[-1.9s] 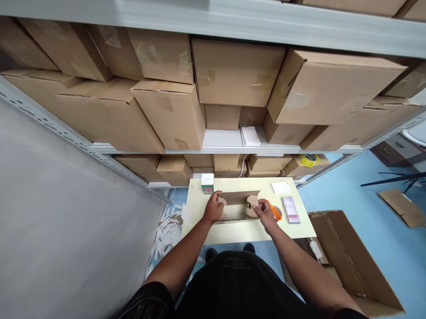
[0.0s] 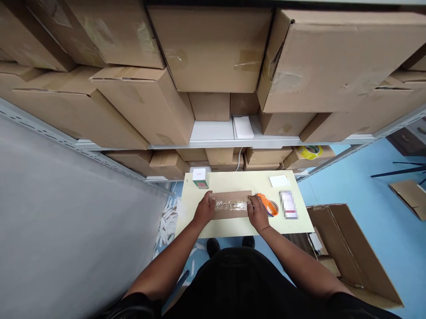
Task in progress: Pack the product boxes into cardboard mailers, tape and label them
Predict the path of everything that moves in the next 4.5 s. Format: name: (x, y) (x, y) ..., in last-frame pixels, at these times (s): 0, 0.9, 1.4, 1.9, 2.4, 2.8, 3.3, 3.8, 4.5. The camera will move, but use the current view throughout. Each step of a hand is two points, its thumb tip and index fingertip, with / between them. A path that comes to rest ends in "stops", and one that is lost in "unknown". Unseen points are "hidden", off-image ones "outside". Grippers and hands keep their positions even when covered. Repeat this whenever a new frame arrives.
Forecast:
brown cardboard mailer box: (231, 205) (234, 209) (230, 215) (231, 211) (229, 215) (232, 216) (233, 212) (236, 211) (237, 213)
left hand: (213, 198)/(212, 192) (216, 203)/(217, 199) (213, 207)/(214, 206) (213, 204)/(215, 202) (211, 210)/(213, 205) (212, 211)/(213, 206) (211, 206)/(213, 202) (215, 203)/(216, 200) (218, 206)/(218, 198)
right hand: (249, 203)/(246, 197) (252, 205)/(249, 201) (246, 207)/(244, 203) (248, 206)/(245, 202) (245, 213)/(245, 206) (253, 210)/(247, 213) (252, 207)/(248, 211) stops

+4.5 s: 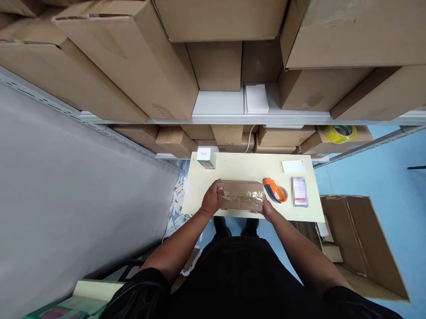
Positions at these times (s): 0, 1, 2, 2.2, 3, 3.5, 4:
brown cardboard mailer box: (242, 196) (243, 194) (242, 199) (243, 199) (236, 204) (231, 210) (232, 209)
orange and blue tape dispenser: (275, 190) (275, 190) (270, 187) (272, 187) (251, 195) (245, 200) (240, 202)
left hand: (221, 187)/(222, 180) (220, 188)/(222, 181) (224, 190)/(223, 184) (223, 190)/(223, 182) (234, 203)/(234, 204) (218, 196)/(226, 196) (226, 197)/(227, 199)
right hand: (261, 190)/(251, 195) (261, 179)/(256, 183) (270, 194)/(274, 192) (271, 193)/(275, 192) (255, 196)/(258, 200) (247, 199)/(254, 203) (241, 201)/(251, 203)

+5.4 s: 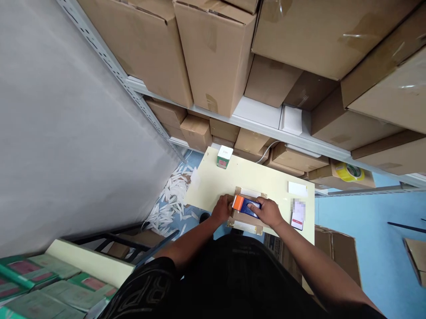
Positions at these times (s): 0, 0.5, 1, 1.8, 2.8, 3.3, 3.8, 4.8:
brown cardboard mailer box: hidden (248, 213) (247, 213) (247, 205) (253, 205) (254, 206) (253, 206) (258, 200)
orange and blue tape dispenser: (246, 206) (247, 205) (248, 205) (268, 211) (297, 221) (281, 216) (281, 227) (278, 207)
right hand: (249, 204)/(255, 208) (251, 203)/(257, 208) (251, 202)/(258, 209) (271, 208)/(280, 215) (303, 218)/(310, 226) (281, 211)/(288, 217) (289, 218)/(287, 230) (287, 214)/(277, 210)

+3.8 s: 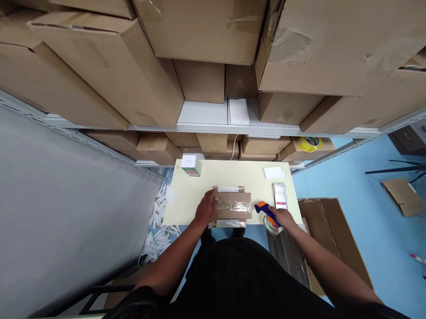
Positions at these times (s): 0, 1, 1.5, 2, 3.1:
orange and blue tape dispenser: (268, 215) (262, 196) stops
left hand: (216, 199)/(216, 189) (211, 214)/(208, 194) (208, 198)/(212, 198) (208, 202)/(206, 196) unknown
right hand: (271, 205)/(273, 216) (261, 204)/(254, 203) (256, 195)/(250, 199) (254, 199)/(252, 197) (244, 208)/(246, 200)

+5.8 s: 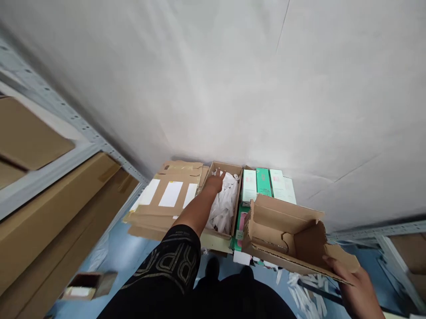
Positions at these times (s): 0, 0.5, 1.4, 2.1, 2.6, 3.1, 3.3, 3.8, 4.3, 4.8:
brown cardboard mailer box: (290, 237) (279, 235) (258, 231) (332, 299) outside outside outside outside outside outside
bunch of white paper strips: (225, 180) (229, 181) (233, 173) (306, 286) outside outside outside outside stops
left hand: (221, 187)/(225, 172) (224, 183)/(225, 181) (216, 173)/(226, 170) (332, 293)/(348, 274) outside outside outside outside outside outside

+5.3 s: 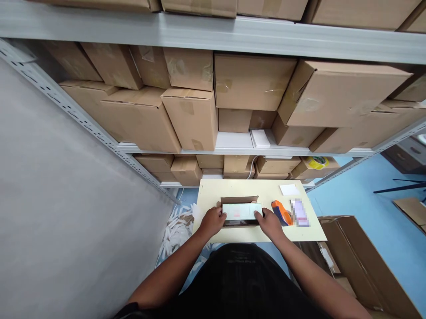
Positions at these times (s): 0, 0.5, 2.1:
brown cardboard mailer box: (240, 212) (240, 213) (243, 222)
green and white product box: (242, 212) (242, 212) (246, 220)
left hand: (225, 214)/(225, 217) (220, 219)/(216, 208) (240, 232)/(243, 213)
right hand: (257, 211)/(260, 218) (262, 216)/(267, 214) (257, 210)/(256, 206)

